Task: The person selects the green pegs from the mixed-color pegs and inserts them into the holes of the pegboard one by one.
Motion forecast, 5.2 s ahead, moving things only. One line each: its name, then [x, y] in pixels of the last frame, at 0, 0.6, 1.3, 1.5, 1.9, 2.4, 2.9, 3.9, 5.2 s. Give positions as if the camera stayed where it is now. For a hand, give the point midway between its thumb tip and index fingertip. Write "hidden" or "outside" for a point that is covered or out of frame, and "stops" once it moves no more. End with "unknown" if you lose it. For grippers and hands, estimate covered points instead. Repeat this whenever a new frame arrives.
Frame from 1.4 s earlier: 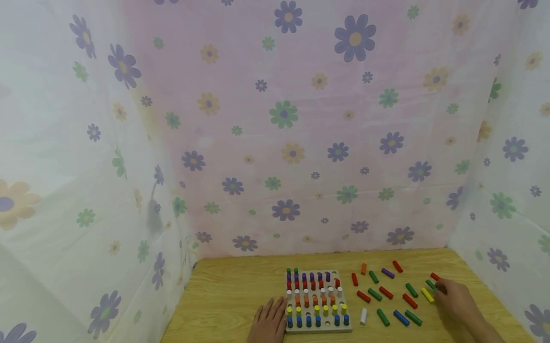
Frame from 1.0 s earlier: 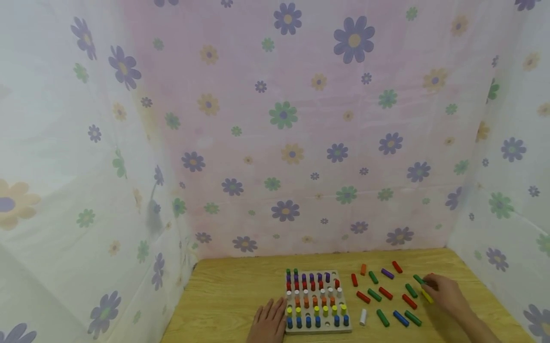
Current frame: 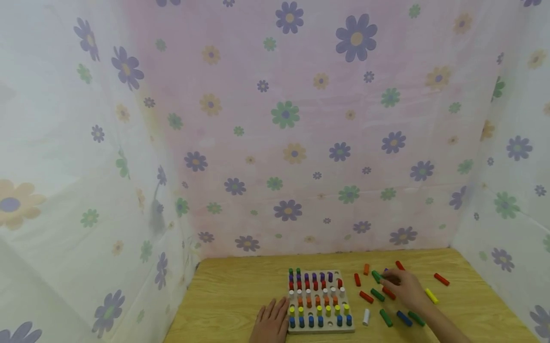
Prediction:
green cylindrical peg: [378, 275] [354, 277] [335, 273] [332, 273] [325, 272] [318, 269] [314, 267] [310, 269] [308, 268]
right hand: [374, 280] [350, 280] [331, 274] [328, 274] [322, 273] [314, 270] [309, 267] [305, 267] [300, 268]

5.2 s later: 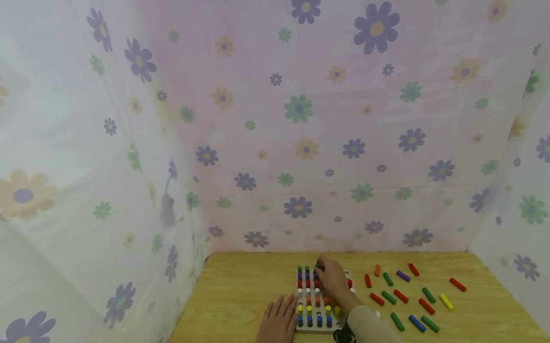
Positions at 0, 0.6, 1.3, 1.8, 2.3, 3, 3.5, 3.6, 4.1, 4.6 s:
right hand: [309, 266] [309, 268] [309, 270] [328, 268] [352, 271] [377, 278] [385, 281] [385, 282] [387, 288] [385, 282]

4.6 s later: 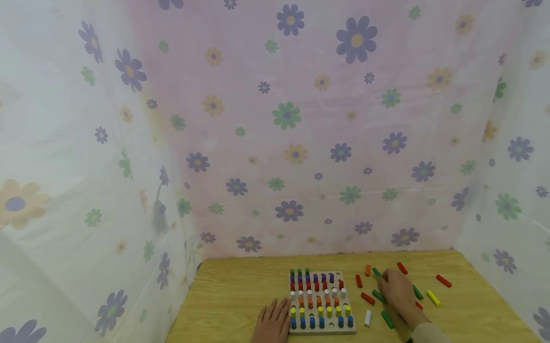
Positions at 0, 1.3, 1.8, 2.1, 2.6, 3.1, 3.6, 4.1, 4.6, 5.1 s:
green cylindrical peg: [377, 273] [359, 266] [347, 265] [341, 265] [332, 265] [322, 265] [319, 266] [317, 269] stops
right hand: [375, 281] [356, 267] [345, 264] [338, 263] [328, 264] [318, 264] [314, 265] [312, 267] stops

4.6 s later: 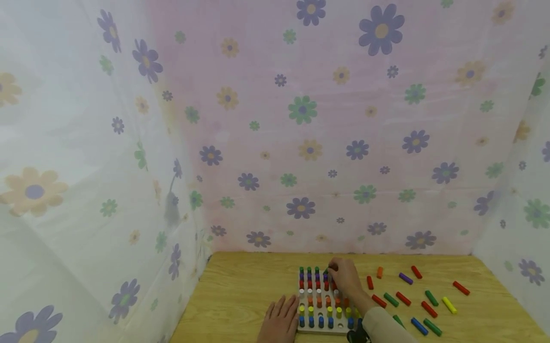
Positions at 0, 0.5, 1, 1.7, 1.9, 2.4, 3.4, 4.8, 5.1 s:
right hand: [322, 270] [321, 269] [318, 269] [324, 267] [330, 268] [355, 278] [386, 300] [387, 308] [389, 306]

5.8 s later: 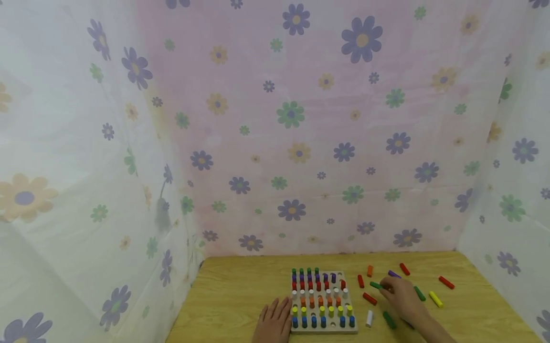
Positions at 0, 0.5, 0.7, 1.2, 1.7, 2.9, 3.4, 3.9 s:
green cylindrical peg: [376, 286] [363, 277] [357, 274] [347, 270] [336, 268] [327, 268] stops
right hand: [372, 290] [359, 281] [355, 278] [344, 273] [332, 269] [322, 267] stops

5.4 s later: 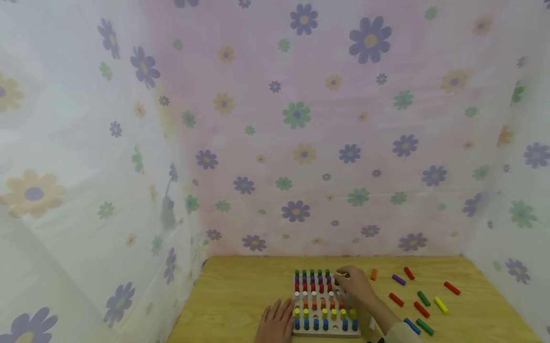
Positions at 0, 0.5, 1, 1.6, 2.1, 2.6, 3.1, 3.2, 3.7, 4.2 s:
green cylindrical peg: [423, 298] [423, 298] [423, 298] [423, 298] [424, 298] [422, 298] [421, 293] [420, 292] [407, 283] [386, 283]
right hand: [329, 273] [358, 284] [399, 290] [419, 300] [420, 302] [418, 305] [415, 302] [414, 299] [403, 286] [383, 283]

